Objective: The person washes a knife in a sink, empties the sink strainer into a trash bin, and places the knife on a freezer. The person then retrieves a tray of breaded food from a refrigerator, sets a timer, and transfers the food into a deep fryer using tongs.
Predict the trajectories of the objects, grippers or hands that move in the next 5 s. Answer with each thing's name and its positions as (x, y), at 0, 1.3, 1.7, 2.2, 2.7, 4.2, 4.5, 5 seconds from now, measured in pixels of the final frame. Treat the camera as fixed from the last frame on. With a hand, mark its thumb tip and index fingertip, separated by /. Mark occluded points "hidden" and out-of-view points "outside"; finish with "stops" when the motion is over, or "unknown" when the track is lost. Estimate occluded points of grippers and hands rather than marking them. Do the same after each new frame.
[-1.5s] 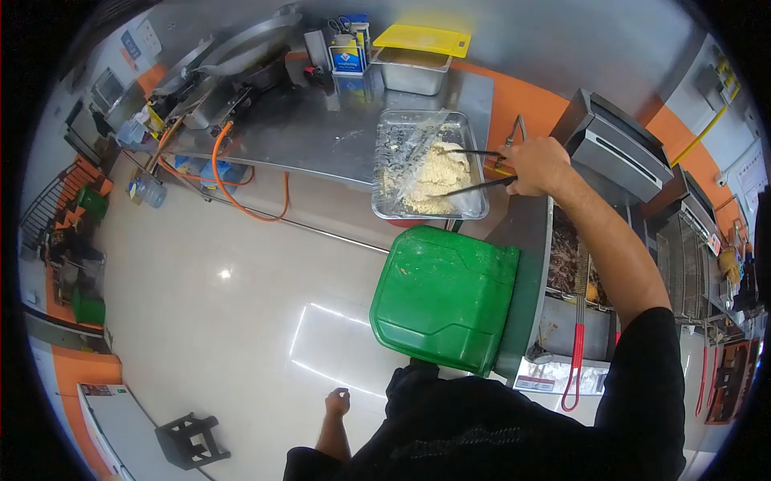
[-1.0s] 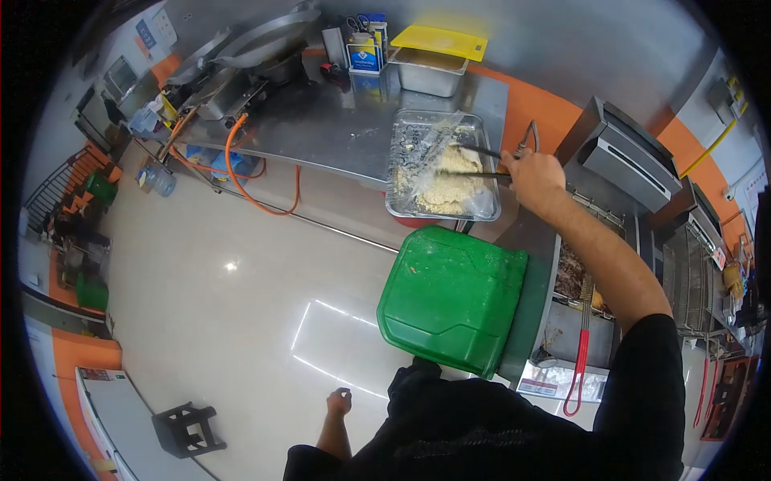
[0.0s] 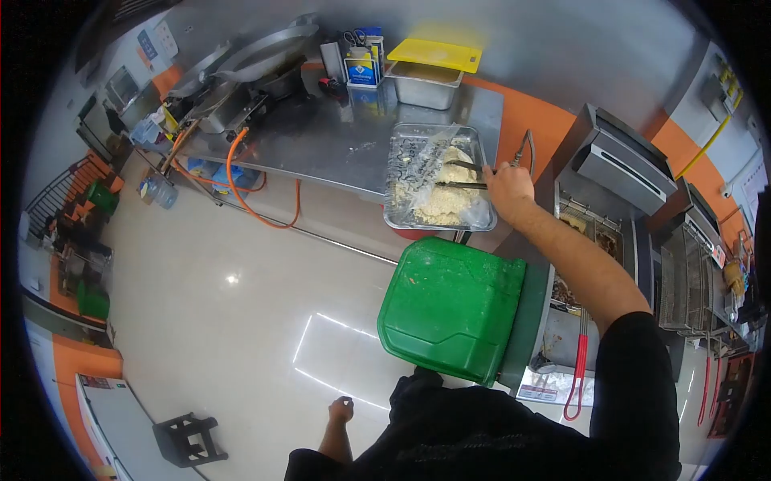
black tongs: (471, 176) (485, 200) (475, 199) (479, 194) (515, 169) (639, 291) (637, 289) (638, 281)
small breaded chicken piece: (442, 201) (442, 201) (446, 194) (447, 190) (468, 162) (635, 281) (630, 283) (635, 272)
left hand: (352, 401)/(351, 399) (354, 395)/(353, 393) (355, 396)/(354, 395) (356, 393)/(355, 392) (357, 393)/(354, 392) (374, 405)/(372, 402) (374, 413)/(371, 410) (377, 412)/(375, 409)
right hand: (499, 184)/(495, 171) (512, 206)/(500, 187) (498, 210)/(492, 190) (500, 204)/(499, 196) (543, 186)/(539, 170) (646, 307)/(647, 302) (644, 304)/(646, 298) (644, 295)/(648, 290)

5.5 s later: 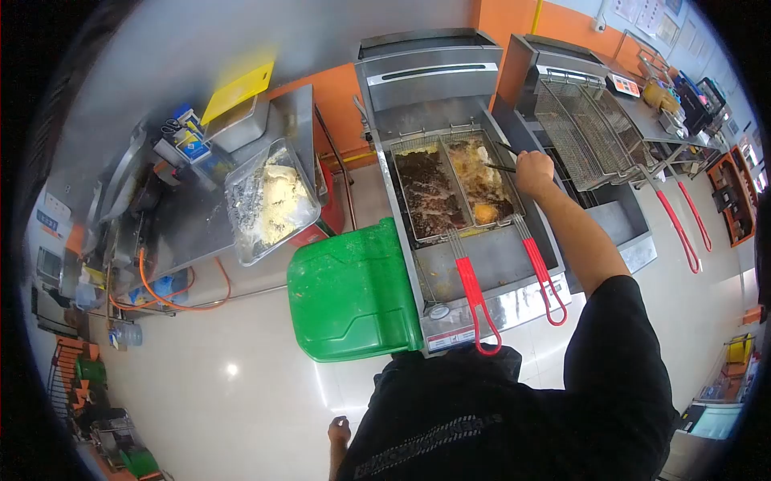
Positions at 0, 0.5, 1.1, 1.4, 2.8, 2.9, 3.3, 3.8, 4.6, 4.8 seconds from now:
black tongs: (506, 160) (501, 160) (501, 154) (502, 153) (463, 124) (422, 114) (285, 179) (272, 180) (256, 177) (252, 180)
large breaded chicken piece: (281, 179) (281, 179) (281, 179) (281, 179) (281, 179) (281, 179) (281, 179) (281, 179) (258, 187) (256, 192)
left hand: (346, 419)/(344, 417) (341, 418)/(340, 416) (342, 417)/(341, 415) (340, 419)/(340, 418) (340, 409)/(339, 408) (339, 409)/(338, 407) (337, 419)/(336, 418) (331, 419)/(331, 417) (324, 411)/(324, 410) (322, 408)/(322, 407)
right hand: (524, 170)/(526, 164) (515, 170)/(517, 162) (519, 159)/(520, 151) (520, 158)/(520, 148) (489, 145)/(492, 120) (450, 139)/(453, 109) (308, 190)/(304, 160) (289, 180)/(288, 170) (283, 172)/(276, 163) (280, 172)/(271, 163)

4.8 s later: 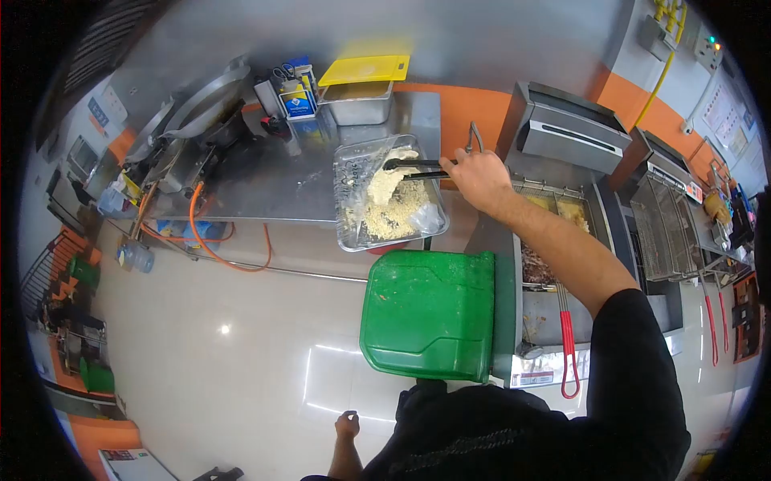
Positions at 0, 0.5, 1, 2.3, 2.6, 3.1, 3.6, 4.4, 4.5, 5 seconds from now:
black tongs: (426, 170) (435, 166) (505, 167) (570, 209) (565, 193) (585, 201) (586, 199) (616, 216) (613, 221) (600, 217)
large breaded chicken piece: (388, 179) (390, 175) (425, 157) (541, 221) (549, 216) hidden hidden hidden hidden hidden
left hand: (356, 415)/(355, 414) (359, 421)/(357, 420) (360, 421)/(359, 419) (368, 432)/(366, 431) (369, 422)/(367, 421) (370, 424)/(368, 423) (367, 414)/(365, 411) (377, 418)/(375, 415) (377, 418)/(375, 416) (375, 439)/(372, 437)
right hand: (464, 176)/(455, 164) (474, 174)/(466, 163) (534, 190)/(527, 163) (587, 214)/(584, 204) (581, 205)/(582, 197) (604, 212)/(598, 191) (577, 214)/(578, 205) (627, 227)/(627, 217) (623, 231)/(624, 223) (612, 227)/(611, 216)

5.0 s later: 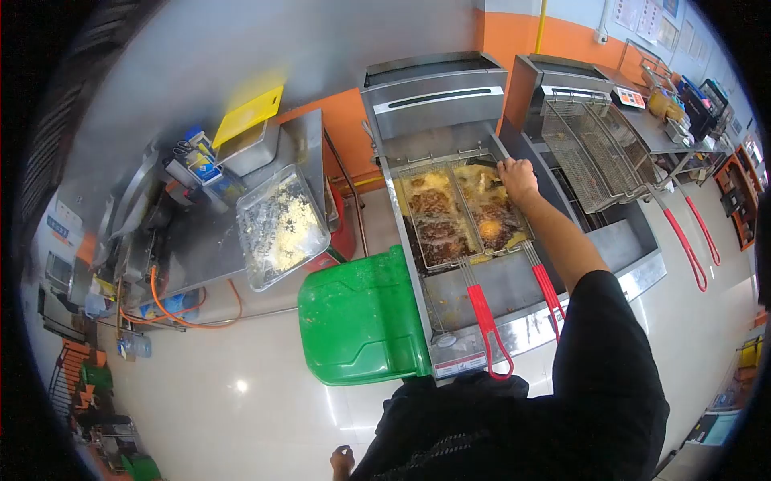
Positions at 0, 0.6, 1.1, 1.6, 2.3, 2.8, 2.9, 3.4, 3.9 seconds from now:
black tongs: (493, 170) (502, 179) (514, 185) (543, 163) (541, 184) (511, 186) (510, 188) (529, 191) (523, 200)
left hand: (350, 448)/(349, 446) (348, 434)/(347, 432) (354, 438)/(352, 436) (373, 434)/(370, 432) (396, 436)/(393, 435) (406, 466)/(404, 465) (405, 465)/(403, 465) (392, 444)/(389, 442) (394, 452)/(391, 450)
right hand: (511, 175)/(506, 163) (523, 181)/(520, 169) (536, 191)/(535, 189) (570, 180)/(560, 157) (565, 177)/(557, 172) (530, 190)/(530, 190) (530, 195)/(528, 192) (549, 188)/(547, 185) (539, 197)/(538, 195)

